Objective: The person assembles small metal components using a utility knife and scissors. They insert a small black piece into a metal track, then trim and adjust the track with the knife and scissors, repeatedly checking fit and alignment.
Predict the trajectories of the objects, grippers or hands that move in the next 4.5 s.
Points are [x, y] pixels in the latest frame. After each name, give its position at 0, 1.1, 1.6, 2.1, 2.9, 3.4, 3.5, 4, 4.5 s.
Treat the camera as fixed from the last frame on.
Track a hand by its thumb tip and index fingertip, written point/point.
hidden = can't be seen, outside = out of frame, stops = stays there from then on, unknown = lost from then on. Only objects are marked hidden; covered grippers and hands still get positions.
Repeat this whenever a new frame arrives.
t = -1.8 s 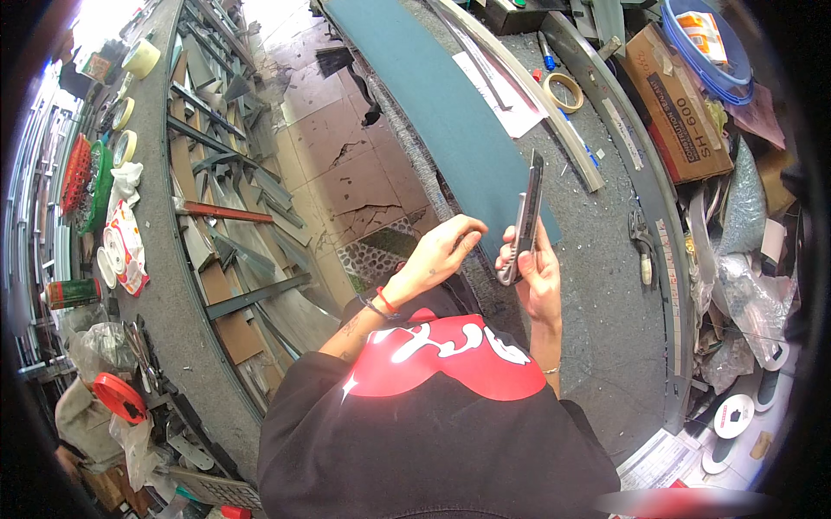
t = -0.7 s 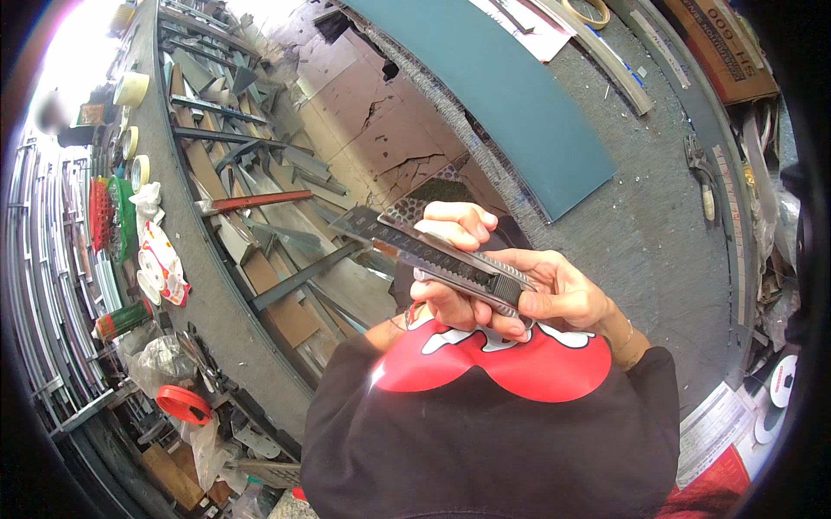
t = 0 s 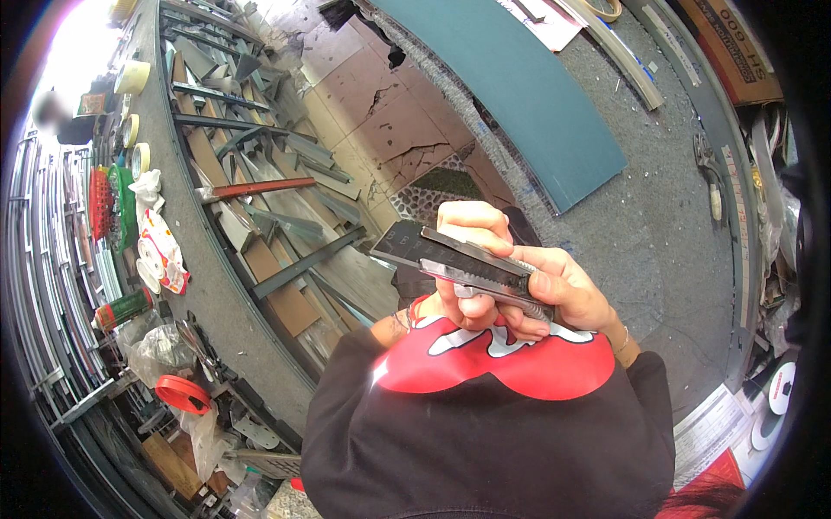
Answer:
large metal utility knife with black blade: [474, 269] [479, 248] [493, 240] [496, 233] [500, 233] [504, 232] [505, 233] [505, 213] [503, 192]
left hand: [455, 342]/[500, 243] [473, 299]/[503, 225] [488, 273]/[517, 224] [474, 257]/[514, 214] [474, 262]/[515, 213] [491, 272]/[522, 220] [487, 268]/[520, 218] [464, 170]/[521, 192] [465, 153]/[515, 175]
right hand: [534, 276]/[489, 281] [558, 276]/[479, 275] [549, 254]/[478, 257] [544, 248]/[479, 257] [554, 254]/[482, 264] [558, 254]/[490, 274] [549, 252]/[492, 273] [530, 256]/[492, 229] [531, 236]/[495, 213]

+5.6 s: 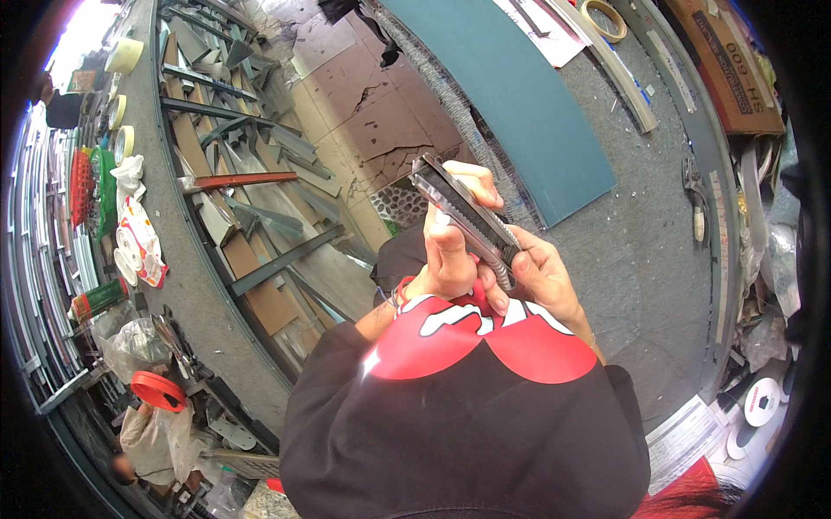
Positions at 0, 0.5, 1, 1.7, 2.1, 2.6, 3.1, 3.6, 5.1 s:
large metal utility knife with black blade: [467, 218] [472, 228] [490, 230] [491, 193] [493, 187] [483, 181] [489, 187] [483, 191] [475, 181]
left hand: [426, 239]/[489, 197] [436, 272]/[495, 213] [463, 253]/[509, 220] [455, 169]/[504, 185] [459, 162]/[505, 181] [448, 157]/[495, 172] [459, 170]/[499, 174] [449, 173]/[494, 171] [432, 151]/[481, 156]
right hand: [526, 255]/[478, 230] [537, 273]/[474, 250] [527, 257]/[477, 261] [533, 233]/[480, 223] [517, 240]/[480, 218] [504, 229]/[481, 197] [504, 226]/[484, 210] [506, 234]/[482, 210] [497, 237]/[485, 182]

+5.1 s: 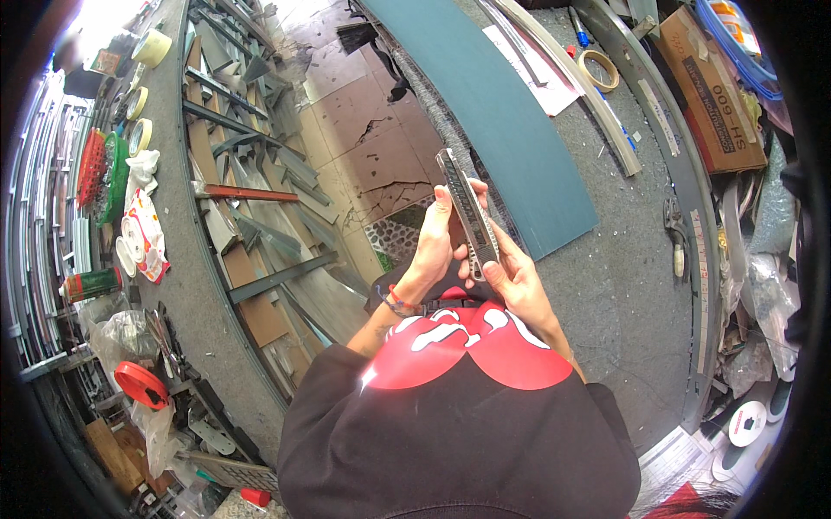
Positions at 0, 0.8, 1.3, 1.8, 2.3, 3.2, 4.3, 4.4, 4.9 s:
large metal utility knife with black blade: [470, 215] [483, 189] [565, 205] [602, 256] [619, 252] [568, 213] [567, 205] [566, 202] [576, 196]
left hand: [434, 186]/[476, 194] [485, 212]/[492, 199] [555, 247]/[560, 224] [575, 275]/[574, 273] [507, 266]/[512, 254] [496, 220]/[508, 217] [508, 219]/[520, 218] stops
right hand: [487, 265]/[478, 217] [530, 245]/[526, 215] [608, 268]/[606, 250] [594, 286]/[588, 260] [611, 271]/[616, 234] [576, 216]/[561, 197] [589, 224]/[539, 230] [586, 220]/[541, 219] [585, 226]/[555, 195]

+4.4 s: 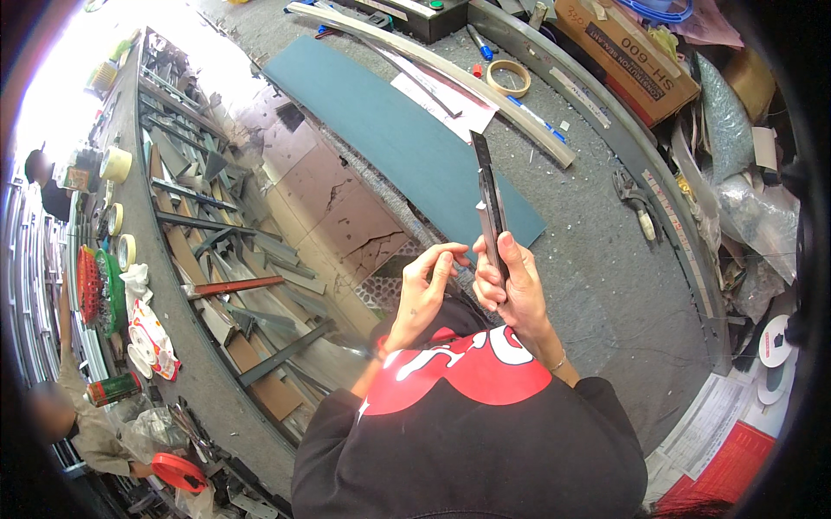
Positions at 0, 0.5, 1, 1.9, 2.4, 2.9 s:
right hand: [515, 234]/[475, 247] [515, 240]/[485, 219] [501, 221]/[471, 227] [486, 258]/[470, 218] [500, 242]/[474, 244] [498, 230]/[470, 230]

